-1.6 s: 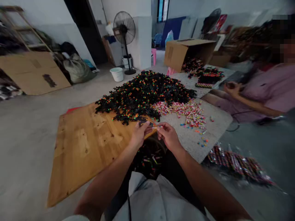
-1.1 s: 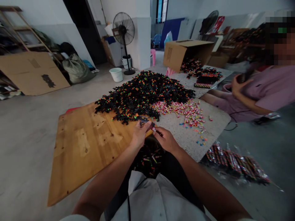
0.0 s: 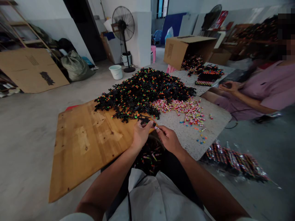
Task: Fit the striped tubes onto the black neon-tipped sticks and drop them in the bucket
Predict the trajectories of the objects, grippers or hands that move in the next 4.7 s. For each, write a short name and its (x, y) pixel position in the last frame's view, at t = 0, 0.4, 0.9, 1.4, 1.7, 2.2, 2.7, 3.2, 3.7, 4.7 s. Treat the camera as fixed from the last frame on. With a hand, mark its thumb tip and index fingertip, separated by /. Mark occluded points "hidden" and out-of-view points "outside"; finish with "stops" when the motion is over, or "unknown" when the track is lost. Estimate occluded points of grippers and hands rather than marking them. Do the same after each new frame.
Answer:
black neon-tipped stick: (147, 122) (145, 126) (148, 151) hidden hidden hidden hidden hidden hidden hidden
striped tube: (157, 128) (155, 130) (155, 156) hidden hidden hidden hidden hidden hidden hidden
black neon-tipped stick: hidden hidden hidden hidden hidden (156, 108) (161, 124) (157, 130) (155, 138) hidden
striped tube: hidden hidden hidden hidden hidden (178, 118) (168, 123) (163, 128) (159, 137) hidden
left hand: (154, 121)/(150, 122) (153, 125)/(149, 126) (152, 148)/(148, 148) (157, 129)/(159, 127) (157, 118)/(160, 117) (161, 108)/(162, 107) (172, 128)/(167, 131) (168, 138)/(162, 138) (161, 145)/(156, 146) (155, 112)/(153, 109)
right hand: (156, 129)/(154, 132) (156, 131)/(152, 133) (184, 122)/(183, 121) unknown

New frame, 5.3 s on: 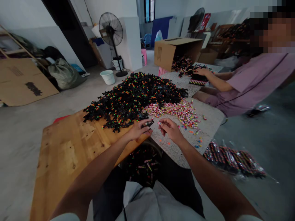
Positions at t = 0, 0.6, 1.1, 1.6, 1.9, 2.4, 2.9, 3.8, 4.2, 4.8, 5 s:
black neon-tipped stick: (148, 124) (147, 134) (146, 136) (147, 144) (142, 154) hidden hidden hidden hidden hidden hidden
striped tube: (159, 123) (154, 132) (154, 135) (152, 144) hidden hidden hidden hidden hidden hidden hidden
black neon-tipped stick: hidden hidden hidden hidden hidden hidden (146, 114) (144, 124) (142, 126) (142, 127) (142, 128)
striped tube: hidden hidden hidden hidden hidden hidden (160, 122) (151, 131) (149, 136) (149, 137) (149, 138)
left hand: (150, 128)/(150, 123) (153, 138)/(153, 136) (153, 140)/(153, 139) (151, 147)/(151, 147) (145, 156)/(146, 155) (142, 162)/(144, 158) (147, 117)/(146, 113) (144, 114)/(142, 119) (139, 117)/(142, 121) (140, 118)/(142, 122) (139, 119)/(139, 124)
right hand: (160, 124)/(160, 123) (155, 132)/(154, 131) (155, 134)/(154, 134) (153, 145)/(153, 147) (157, 137)/(158, 140) (157, 116)/(157, 115) (160, 123)/(162, 123) (151, 132)/(150, 130) (150, 137)/(149, 136) (151, 138)/(149, 138) (150, 140)/(149, 140)

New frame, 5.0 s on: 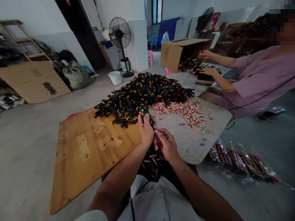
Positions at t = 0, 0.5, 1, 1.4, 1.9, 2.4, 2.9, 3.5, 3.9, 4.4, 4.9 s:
black neon-tipped stick: (150, 122) (149, 129) hidden hidden hidden hidden hidden hidden hidden hidden hidden
black neon-tipped stick: hidden hidden hidden (146, 118) (142, 125) (145, 129) (150, 131) (151, 134) (152, 139) (149, 139) (151, 146)
striped tube: hidden hidden hidden hidden hidden (160, 121) (155, 126) (158, 130) (157, 137) (154, 139) hidden
left hand: (148, 113)/(147, 118) (138, 118)/(139, 118) (151, 118)/(149, 115) (147, 119)/(147, 117) (144, 121)/(142, 121) (151, 126)/(148, 126) (157, 136)/(156, 135) (158, 139)/(158, 137) (157, 144)/(156, 145) (154, 145)/(155, 143) (156, 149)/(157, 150)
right hand: (157, 132)/(156, 133) (155, 138)/(156, 141) (153, 152)/(150, 153) (167, 116)/(166, 116) unknown

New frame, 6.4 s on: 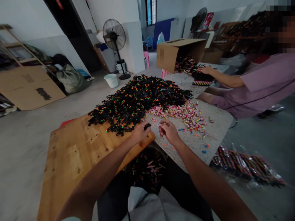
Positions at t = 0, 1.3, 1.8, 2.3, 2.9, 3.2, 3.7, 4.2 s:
black neon-tipped stick: (147, 126) (148, 143) (150, 143) (151, 143) (152, 145) (152, 145) (151, 146) (152, 148)
striped tube: (161, 123) (155, 142) (157, 142) (157, 142) (157, 146) (158, 146) (157, 147) (156, 149)
left hand: (150, 127)/(151, 127) (157, 146)/(155, 147) (159, 148)/(157, 146) (159, 148)/(156, 146) (161, 152)/(158, 148) (163, 152)/(159, 151) (160, 151)/(157, 153) (158, 154)/(154, 153)
right hand: (160, 124)/(159, 124) (155, 144)/(155, 142) (156, 143)/(156, 142) (157, 143)/(158, 142) (158, 143)/(158, 143) (158, 143)/(158, 144) (158, 145)/(158, 145) (157, 148)/(157, 148)

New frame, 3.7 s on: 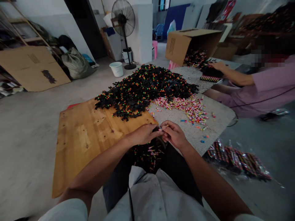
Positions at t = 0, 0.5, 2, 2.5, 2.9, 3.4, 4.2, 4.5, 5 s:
black neon-tipped stick: hidden hidden (139, 115) (138, 121) (147, 125) (150, 128) (150, 129) (151, 130) (152, 132)
striped tube: hidden hidden hidden hidden (157, 119) (157, 125) (156, 126) (156, 127) (157, 130)
left hand: (164, 133)/(160, 135) (162, 135)/(157, 135) (139, 118)/(139, 116) (139, 124)/(139, 123) (154, 128)/(154, 128) (158, 133)/(156, 134) (158, 134)/(156, 134) (158, 134)/(155, 135) (159, 137)/(155, 138)

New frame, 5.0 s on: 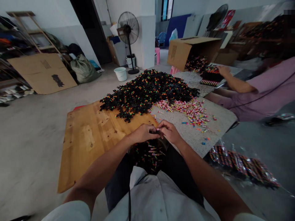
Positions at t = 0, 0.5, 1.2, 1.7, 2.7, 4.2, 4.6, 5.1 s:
black neon-tipped stick: (154, 131) (154, 130) (151, 145) hidden hidden hidden hidden hidden
striped tube: (159, 130) (160, 130) (156, 144) hidden hidden hidden hidden hidden
black neon-tipped stick: hidden hidden hidden hidden (152, 123) (157, 130) (153, 139) hidden
striped tube: hidden hidden hidden hidden (158, 125) (162, 128) (156, 137) hidden
left hand: (161, 136)/(156, 137) (162, 136)/(154, 140) (154, 148)/(151, 148) unknown
right hand: (158, 129)/(159, 130) (159, 129)/(159, 130) (158, 134)/(158, 136) (159, 114)/(159, 114) (158, 126)/(157, 125) (163, 128)/(162, 131) (156, 135)/(157, 139) (153, 116)/(155, 117)

